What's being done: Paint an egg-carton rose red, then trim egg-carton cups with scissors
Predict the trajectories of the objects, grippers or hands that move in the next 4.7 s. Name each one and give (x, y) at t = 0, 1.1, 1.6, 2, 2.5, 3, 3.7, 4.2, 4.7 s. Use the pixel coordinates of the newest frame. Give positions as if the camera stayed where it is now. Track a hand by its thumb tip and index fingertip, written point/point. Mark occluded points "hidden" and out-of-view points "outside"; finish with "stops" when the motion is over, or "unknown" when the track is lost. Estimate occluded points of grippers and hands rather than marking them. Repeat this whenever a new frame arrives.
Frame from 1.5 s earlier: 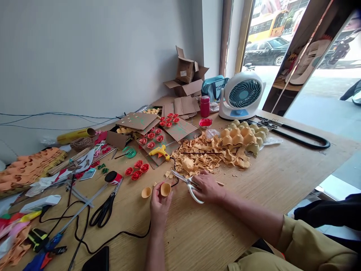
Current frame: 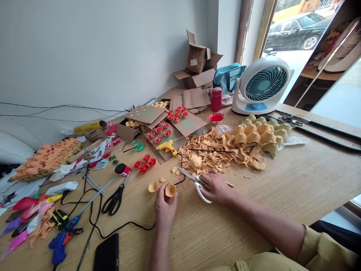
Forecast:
white-handled scissors: (197, 183) (201, 177) (198, 183) (195, 184) (207, 178) (276, 199) (245, 210) (201, 184) (199, 178)
trimmed egg-carton cup: (170, 190) (178, 191) (176, 191) stops
left hand: (174, 191)/(169, 183) (184, 198)/(178, 188) (187, 204)/(188, 196) (182, 202)/(184, 198) (174, 203)/(176, 199) (181, 206)/(180, 202) (181, 205)/(181, 202) (179, 207)/(179, 204) (179, 194)/(173, 181)
right hand: (198, 187)/(204, 188) (202, 184)/(207, 186) (200, 189)/(204, 189) (198, 190)/(203, 190) (209, 186)/(216, 189) (278, 210)/(287, 212) (252, 221)/(254, 219) (203, 190)/(211, 192) (200, 183)/(207, 185)

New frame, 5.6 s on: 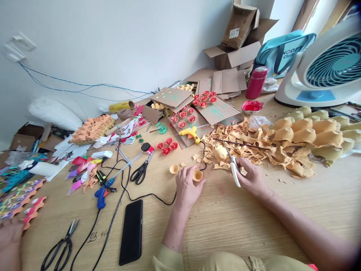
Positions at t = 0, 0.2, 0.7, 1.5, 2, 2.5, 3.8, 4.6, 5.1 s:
white-handled scissors: (233, 163) (233, 163) (240, 158) (235, 160) (240, 157) (241, 154) (247, 145) (232, 155) (224, 165)
trimmed egg-carton cup: (197, 175) (196, 174) (191, 161) stops
rough-edged egg-carton cup: (221, 153) (221, 153) (221, 153) (221, 153) (221, 153) (221, 151) (204, 166) (207, 169) (201, 167)
left hand: (200, 178)/(197, 167) (198, 177)/(197, 167) (193, 165)/(192, 157) (180, 165)/(184, 164) (203, 150)/(206, 143) (222, 156)/(221, 147) (201, 169)/(200, 158) (206, 174)/(205, 160) (201, 173)/(200, 159)
right hand: (231, 168)/(233, 171) (231, 167)/(235, 172) (237, 163)/(240, 167) (236, 164)/(240, 169) (238, 161)/(243, 166) (239, 159)/(241, 162) (236, 155)/(240, 151) (232, 162)/(232, 160) (223, 171)/(226, 174)

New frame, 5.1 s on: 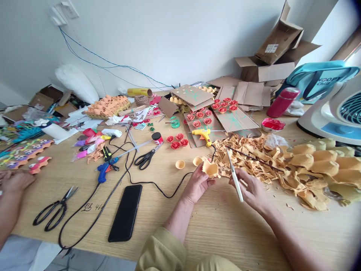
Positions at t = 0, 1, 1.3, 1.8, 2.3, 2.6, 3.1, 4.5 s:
white-handled scissors: (234, 173) (225, 183) (227, 185) (228, 185) (227, 184) (227, 183) (227, 184) (228, 181)
rough-edged egg-carton cup: (210, 169) (209, 169) (212, 172) (212, 172) (210, 172) (214, 176) (214, 173) (189, 162)
left hand: (210, 174)/(210, 161) (214, 177)/(206, 163) (218, 181)/(209, 166) (216, 180)/(209, 166) (213, 179)/(206, 165) (217, 184)/(210, 170) (215, 181)/(209, 168) (184, 161)/(189, 158)
right hand: (231, 179)/(233, 182) (223, 189)/(226, 187) (224, 188)/(228, 188) (226, 187)/(234, 191) (225, 187)/(234, 193) (224, 186)/(229, 189) stops

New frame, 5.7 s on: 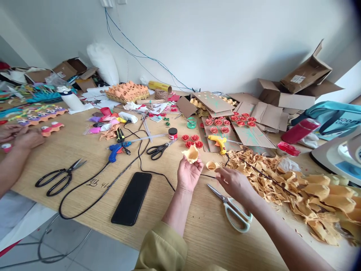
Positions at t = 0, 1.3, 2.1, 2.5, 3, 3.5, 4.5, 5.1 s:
trimmed egg-carton cup: (212, 166) (260, 165) (248, 171) (244, 179) (234, 183) (236, 185) (243, 179) (210, 165)
rough-edged egg-carton cup: (191, 154) (196, 157) (211, 164) (226, 181) (223, 179) (227, 181) (225, 186) (249, 200)
left hand: (186, 153)/(193, 153) (192, 155)/(199, 155) (206, 163)/(210, 161) (237, 184)/(227, 177) (232, 181)/(229, 174) (239, 189)/(231, 178) (231, 179)/(228, 178) (242, 207)/(250, 191)
right hand: (218, 178)/(215, 177) (270, 169)/(276, 181) (252, 184)/(248, 182) (248, 192)/(245, 191) (239, 196)/(236, 194) (236, 190)/(236, 190) (244, 189)/(243, 189) (213, 169)/(214, 172)

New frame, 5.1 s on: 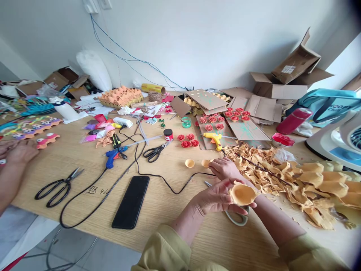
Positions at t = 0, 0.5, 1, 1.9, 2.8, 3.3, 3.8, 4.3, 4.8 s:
white-handled scissors: (231, 212) (231, 212) (230, 201) (245, 187) (247, 197) (243, 202) stops
rough-edged egg-carton cup: (243, 194) (231, 178) (222, 168) (220, 171) (229, 180) (227, 185) (224, 186) (223, 183) (227, 187)
left hand: (235, 202)/(244, 185) (221, 181)/(231, 171) (228, 179)/(220, 164) (222, 181)/(218, 162) (232, 188)/(228, 172) (230, 193)/(225, 177) (228, 193)/(222, 178) (227, 192)/(220, 180) (229, 198)/(224, 184)
right hand: (210, 166)/(210, 169) (234, 186)/(231, 182) (234, 207)/(235, 204) (238, 194)/(243, 197) (239, 200)/(242, 199) (235, 201)/(242, 206) stops

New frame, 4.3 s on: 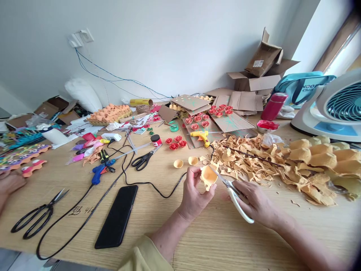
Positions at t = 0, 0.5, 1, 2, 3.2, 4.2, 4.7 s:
white-handled scissors: (232, 192) (232, 193) (231, 192) (233, 184) (231, 193) (230, 192) (235, 182)
left hand: (214, 185)/(205, 173) (217, 190)/(210, 176) (208, 178)/(206, 168) (205, 173)/(206, 169) (205, 174)/(205, 175) (207, 173)/(208, 176) (210, 175)/(209, 171)
right hand: (229, 194)/(237, 200) (229, 195)/(236, 200) (227, 194)/(233, 203) (229, 187)/(232, 194) (227, 194)/(237, 204) (226, 194)/(234, 205) (229, 186)/(237, 196)

